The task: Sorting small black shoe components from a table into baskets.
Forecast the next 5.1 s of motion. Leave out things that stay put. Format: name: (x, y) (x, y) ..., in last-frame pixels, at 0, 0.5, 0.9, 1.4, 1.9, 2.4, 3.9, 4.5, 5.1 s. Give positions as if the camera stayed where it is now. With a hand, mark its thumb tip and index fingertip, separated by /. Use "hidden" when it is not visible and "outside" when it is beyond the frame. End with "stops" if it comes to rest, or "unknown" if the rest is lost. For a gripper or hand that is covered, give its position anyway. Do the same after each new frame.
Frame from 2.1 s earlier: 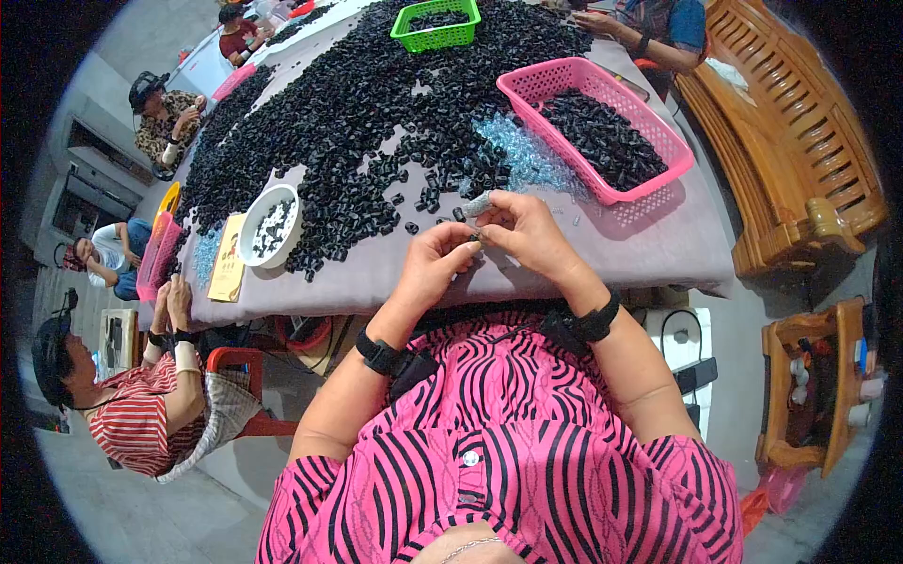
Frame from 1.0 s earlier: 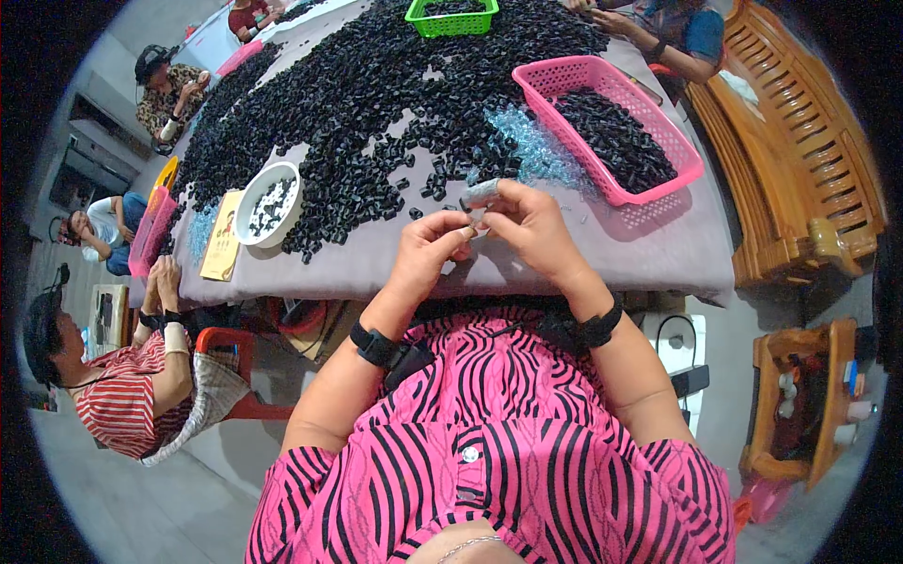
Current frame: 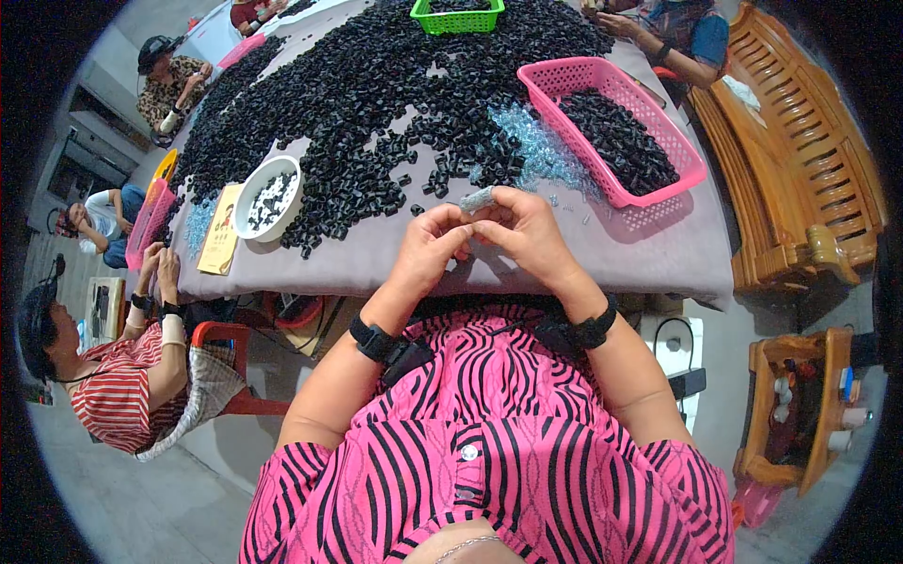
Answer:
small black plastic shoe component: (470, 223) (473, 223) (471, 222) (474, 219) (476, 221) (469, 219) (484, 234) (475, 244) (461, 242)
left hand: (470, 229)/(473, 226) (471, 225)/(474, 224) (466, 222)/(469, 222) (471, 225)/(473, 223) (475, 225)/(476, 223) (464, 217)/(465, 221) (484, 241)/(482, 230) (469, 237)/(476, 238) (453, 231)/(464, 230)

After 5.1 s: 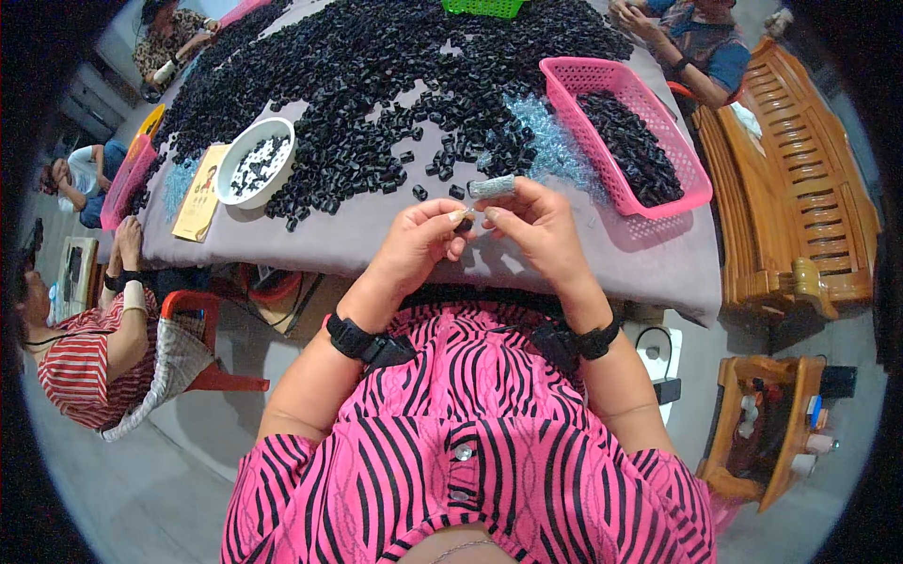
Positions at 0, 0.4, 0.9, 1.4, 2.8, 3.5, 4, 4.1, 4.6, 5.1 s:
right hand: (492, 210)/(483, 195) (482, 215)/(477, 204) (485, 214)/(480, 205) (490, 210)/(484, 198) (490, 208)/(489, 197) (485, 212)/(486, 205) (490, 207)/(488, 191) (491, 206)/(490, 190) (490, 208)/(489, 196) (474, 231)/(468, 221)

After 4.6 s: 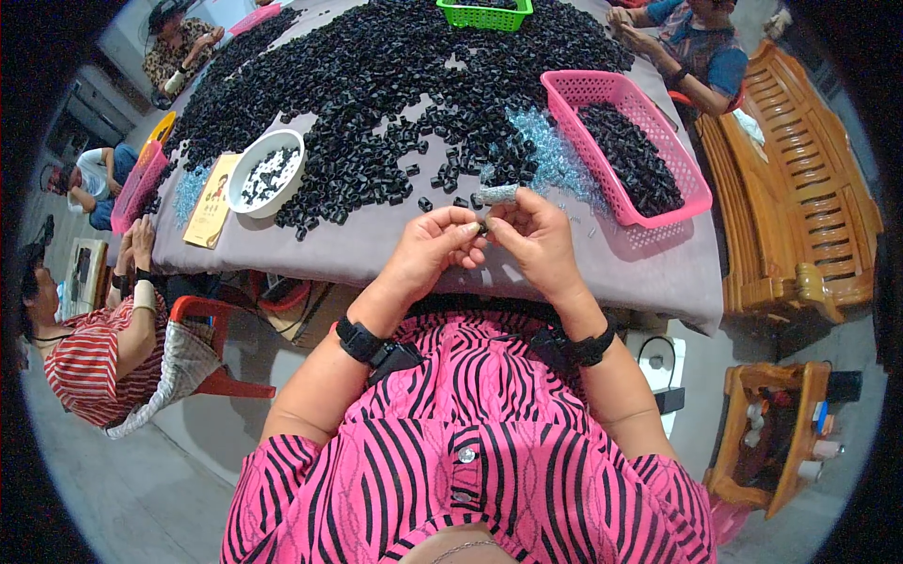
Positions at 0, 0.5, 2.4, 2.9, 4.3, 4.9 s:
small black plastic shoe component: (481, 230) hidden (453, 240) (451, 247) (436, 245) (427, 242)
left hand: (470, 225)/(479, 223) (468, 232)/(478, 233) (446, 245)/(453, 242) (444, 251)/(453, 250) (431, 252)/(440, 249) (427, 248)/(435, 243)
right hand: (492, 221)/(491, 209) (476, 243)/(470, 233) (478, 146)/(471, 135) (402, 166)/(399, 152) (444, 173)/(442, 167) (435, 226)/(442, 219)

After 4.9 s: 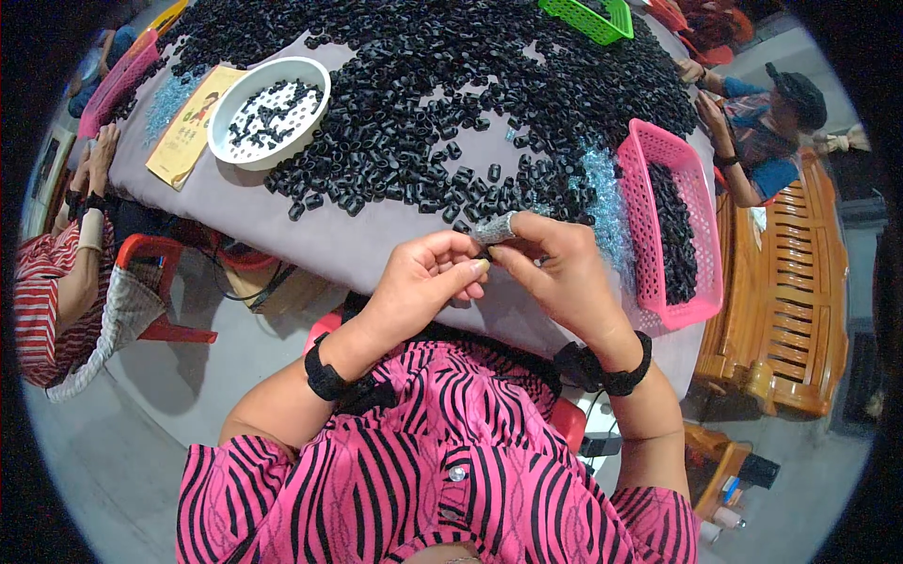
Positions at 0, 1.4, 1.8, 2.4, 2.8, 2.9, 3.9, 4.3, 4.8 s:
small black plastic shoe component: (483, 258) (493, 247) (497, 242) (492, 245) (495, 245) (500, 247) hidden hidden hidden
left hand: (479, 263)/(484, 255) (491, 253)/(499, 252) (493, 244)/(502, 252) (493, 254)/(500, 269) (492, 249)/(503, 258) (496, 250)/(506, 262) (491, 251)/(500, 256) (485, 250)/(492, 249) (492, 243)/(495, 240)
right hand: (501, 250)/(508, 243) (482, 263)/(501, 253) (491, 253)/(507, 246) (490, 259)/(505, 252) (482, 260)/(503, 249) (487, 260)/(509, 250) (675, 256)/(692, 253) (611, 294)/(611, 287) (606, 292)/(608, 287)

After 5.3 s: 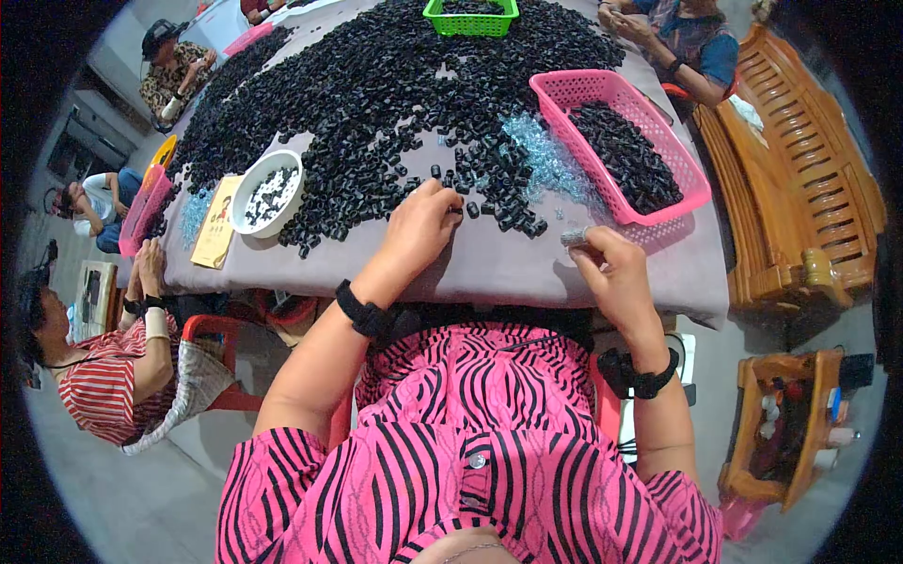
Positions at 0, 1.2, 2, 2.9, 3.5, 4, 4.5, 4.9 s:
small black plastic shoe component: (457, 211) (429, 238) (449, 256) (441, 243) (445, 246) stops
left hand: (455, 214)/(456, 205) (450, 239)/(458, 229) (471, 251)/(480, 252) (462, 241)/(467, 243) (471, 246)/(476, 247) (474, 247)/(481, 249) stops
right hand: (579, 254)/(582, 243) (474, 254)/(471, 241) (486, 243)/(483, 235) (469, 161)/(469, 153) (458, 134)/(453, 129) (421, 149)/(415, 138) (441, 131)/(441, 119) (420, 132)/(411, 128)

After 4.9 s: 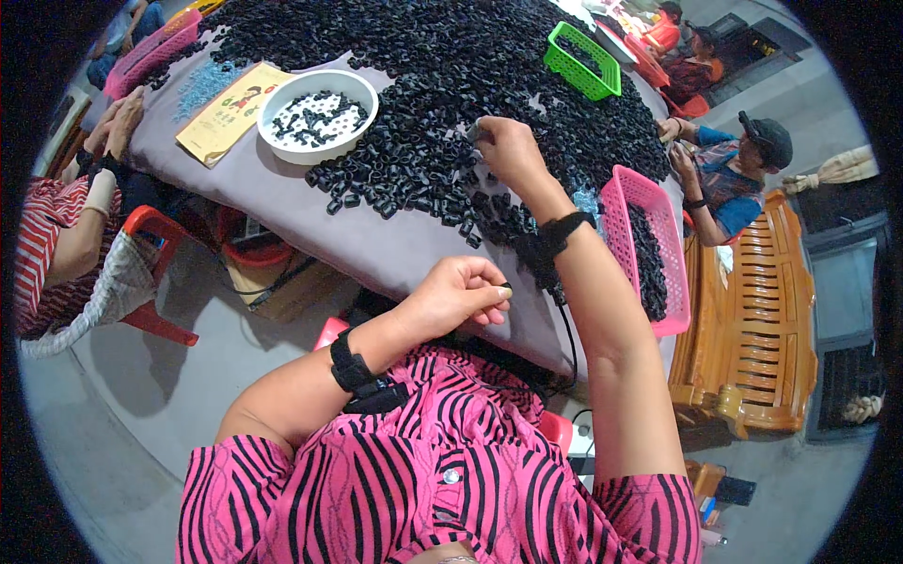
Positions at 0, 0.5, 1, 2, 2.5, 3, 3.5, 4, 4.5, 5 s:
right hand: (487, 142)/(479, 133) (495, 167)/(492, 160) (528, 142)/(521, 134) (513, 148)/(511, 137) (506, 146)/(500, 135) (512, 160)/(507, 150) (520, 176)/(513, 161) (523, 186)/(517, 172) (535, 191)/(531, 177) (543, 166)/(542, 155)

